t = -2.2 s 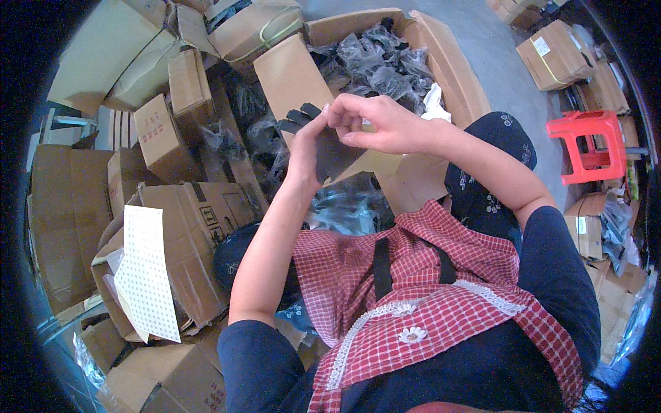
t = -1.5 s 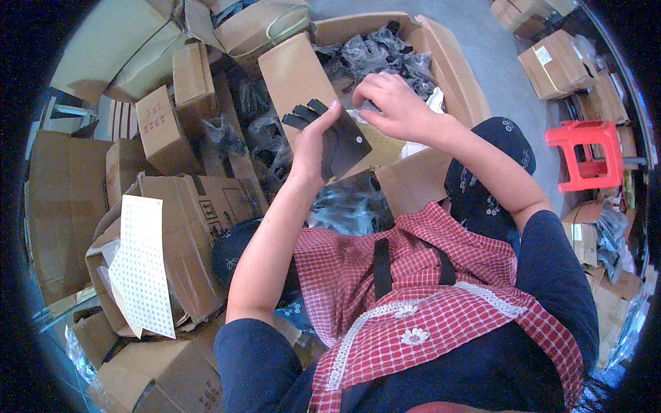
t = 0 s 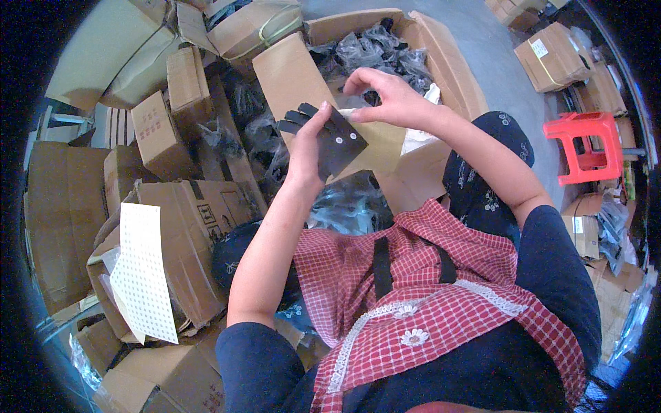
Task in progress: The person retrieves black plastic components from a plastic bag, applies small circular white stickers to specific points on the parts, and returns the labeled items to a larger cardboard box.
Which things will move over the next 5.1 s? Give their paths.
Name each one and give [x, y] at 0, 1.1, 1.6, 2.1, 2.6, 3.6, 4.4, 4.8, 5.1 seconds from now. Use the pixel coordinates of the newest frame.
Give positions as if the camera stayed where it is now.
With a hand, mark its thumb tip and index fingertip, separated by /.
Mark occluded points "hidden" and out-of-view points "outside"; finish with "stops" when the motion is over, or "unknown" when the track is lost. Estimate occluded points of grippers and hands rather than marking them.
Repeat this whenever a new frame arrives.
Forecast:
stack of black plastic brackets: [335, 140] [329, 139] [329, 138] [328, 139] [343, 157] [336, 153] [339, 150] [343, 163] [347, 169]
sticker sheet with yellow backing: [382, 142] [374, 148] [369, 145] [376, 152] [385, 157] hidden [370, 120] [373, 137] [372, 140]
left hand: [323, 105]/[339, 114] [313, 104]/[329, 112] [310, 106]/[325, 113] [310, 107]/[329, 113] [333, 113]/[357, 124] [324, 115]/[341, 120] [327, 113]/[339, 118] [338, 119]/[353, 119] [340, 119]/[356, 119]
right hand: [353, 117]/[350, 94] [359, 115]/[354, 108] [361, 125]/[353, 116] [377, 125]/[366, 117] [346, 147]/[346, 144] [360, 144]/[355, 140] [351, 136]/[352, 128] [353, 149]/[354, 143] [355, 149]/[355, 146]

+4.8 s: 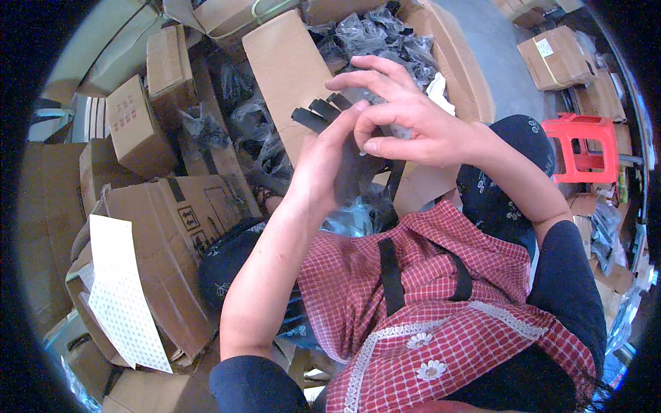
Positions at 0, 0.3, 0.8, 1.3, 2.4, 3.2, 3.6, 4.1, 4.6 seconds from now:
stack of black plastic brackets: [356, 160] [359, 167] [360, 153] [353, 151] [336, 132] [360, 159] [367, 170] [379, 176] [373, 180]
sticker sheet with yellow backing: [399, 132] [396, 136] [387, 178] [380, 173] [372, 103] [411, 150] [432, 178] [440, 179] [426, 182]
left hand: [353, 107]/[369, 108] [355, 107]/[371, 108] [359, 108]/[369, 109] [346, 103]/[359, 99] [320, 95]/[329, 102] [353, 110]/[372, 115] [342, 98]/[393, 116] [346, 99]/[399, 130] [340, 104]/[389, 124]
right hand: [374, 146]/[374, 138] [374, 145]/[374, 141] [387, 135]/[367, 130] [389, 151]/[358, 143] [382, 93]/[382, 85] [369, 148]/[359, 141] [369, 146]/[362, 142] [383, 158]/[376, 153] [374, 160]/[371, 154]

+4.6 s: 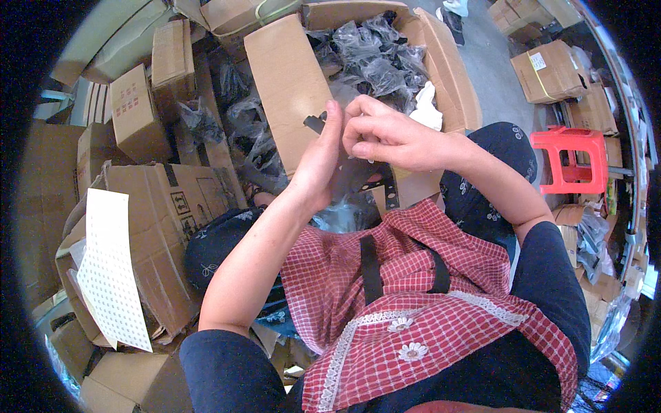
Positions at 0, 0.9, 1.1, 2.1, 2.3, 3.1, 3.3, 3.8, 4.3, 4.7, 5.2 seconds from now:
stack of black plastic brackets: [356, 173] [353, 157] [356, 153] [296, 120] [295, 120] [297, 134] [315, 125] [341, 114] [364, 98] [386, 98] [376, 122]
sticker sheet with yellow backing: [405, 176] [430, 163] [429, 160] [334, 117] [326, 98] [347, 104] [362, 117] [394, 117] [433, 120] stops
clear plastic bag: hidden hidden hidden [328, 216] [324, 209] [315, 192] [340, 186] [425, 109] [393, 97] [368, 89] [368, 89]
left hand: [329, 101]/[374, 123] [344, 105]/[366, 124] [357, 115]/[362, 121] [295, 75]/[302, 80] [293, 75]/[303, 83] [306, 113]/[309, 115] [327, 111]/[325, 118] [357, 100]/[363, 102] [368, 82]/[374, 80] [369, 73]/[395, 88] [368, 96]/[379, 108]
right hand: [357, 153]/[354, 148] [350, 115]/[344, 107] [363, 93]/[351, 81] [345, 227]/[345, 225] [340, 220]/[341, 218] [332, 213]/[334, 211] [369, 196]/[370, 191] [454, 95]/[448, 106] [417, 94]/[410, 77] [441, 100]/[429, 72] [406, 126]/[395, 96]

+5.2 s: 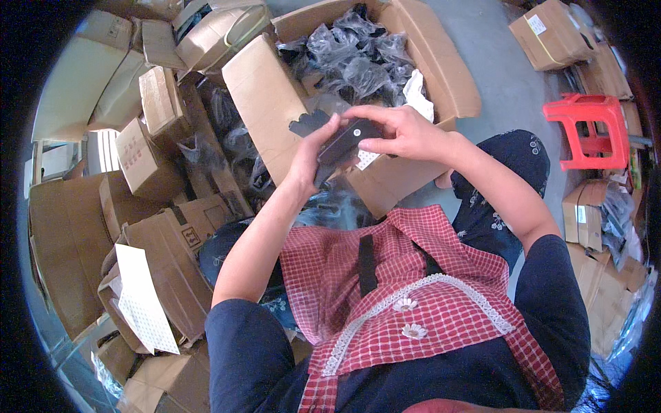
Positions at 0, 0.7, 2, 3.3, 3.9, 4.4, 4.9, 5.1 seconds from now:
stack of black plastic brackets: [341, 142] [340, 135] [379, 202] [442, 77] [410, 93] [382, 107] [370, 130] [361, 116]
clear plastic bag: [326, 104] [326, 104] [326, 104] [275, 121] [303, 132] [295, 132] [325, 136] [343, 147]
left hand: [330, 116]/[348, 123] [306, 96]/[359, 108] [368, 202]/[393, 186] [243, 88]/[244, 85] [263, 167]/[266, 151] [333, 121]/[314, 104] [325, 133]/[322, 128] [333, 139]/[329, 128]
right hand: [366, 144]/[353, 113] [366, 129]/[369, 134] [369, 194]/[362, 176] [458, 45]/[441, 43] [421, 60]/[402, 59] [387, 81]/[386, 80] [361, 119]/[362, 104] [358, 99]/[362, 86]

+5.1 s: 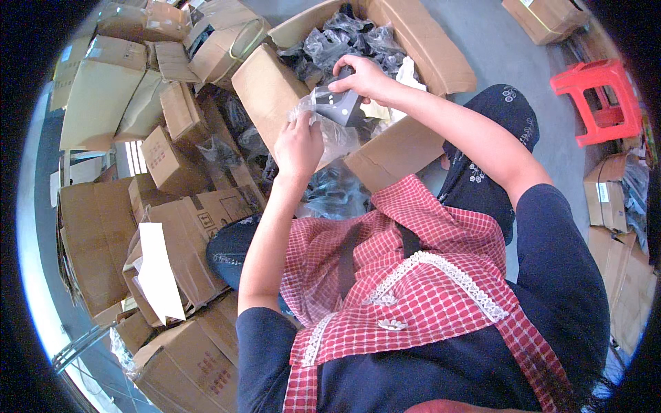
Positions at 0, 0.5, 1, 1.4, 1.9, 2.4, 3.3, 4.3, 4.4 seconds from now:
stack of black plastic brackets: [338, 102] [344, 103] [340, 110] [345, 138] [307, 141] [342, 147] [288, 367] [374, 321] [376, 320]
clear plastic bag: [328, 132] [332, 130] [340, 140] [346, 144] [304, 139] [343, 143] [287, 366] [374, 321] [375, 320]
left hand: [313, 124]/[310, 116] [321, 128]/[313, 122] [319, 120]/[315, 120] [331, 115]/[328, 115] [261, 132]/[260, 130] [333, 140]/[327, 128] [281, 395]/[276, 385] [369, 332]/[371, 330] [370, 332]/[372, 330]
right hand: [331, 88]/[335, 76] [336, 80]/[339, 75] [335, 90]/[340, 84] [323, 106]/[327, 103] [325, 117]/[324, 112] [329, 125]/[324, 120] [377, 78]/[376, 80] [413, 100]/[416, 103] [413, 101]/[417, 103]

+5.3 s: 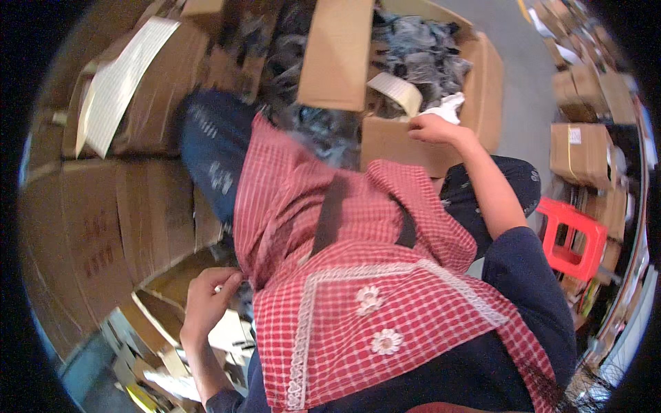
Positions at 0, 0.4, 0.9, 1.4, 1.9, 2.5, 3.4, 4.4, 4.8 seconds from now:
sticker sheet with yellow backing: [396, 92] [396, 92] [398, 87] [445, 62] stops
clear bag of black parts: hidden hidden [391, 117] [389, 114] [399, 114] [426, 66] [420, 69] [409, 55] [405, 48]
left hand: [239, 278]/[239, 277] [361, 108]/[373, 96] [352, 103]/[357, 60] [370, 94]/[371, 49] [377, 92]/[380, 75] [388, 87]/[380, 49] [394, 69]/[392, 65] [381, 49]/[383, 42] [372, 48]/[375, 47]
right hand: [411, 135]/[411, 130] [421, 128]/[422, 128] [410, 109]/[414, 109] [393, 118]/[401, 118] [403, 113]/[407, 114] [449, 49]/[439, 49] [419, 100]/[411, 83] [432, 79]/[442, 67] [436, 78]/[446, 60]

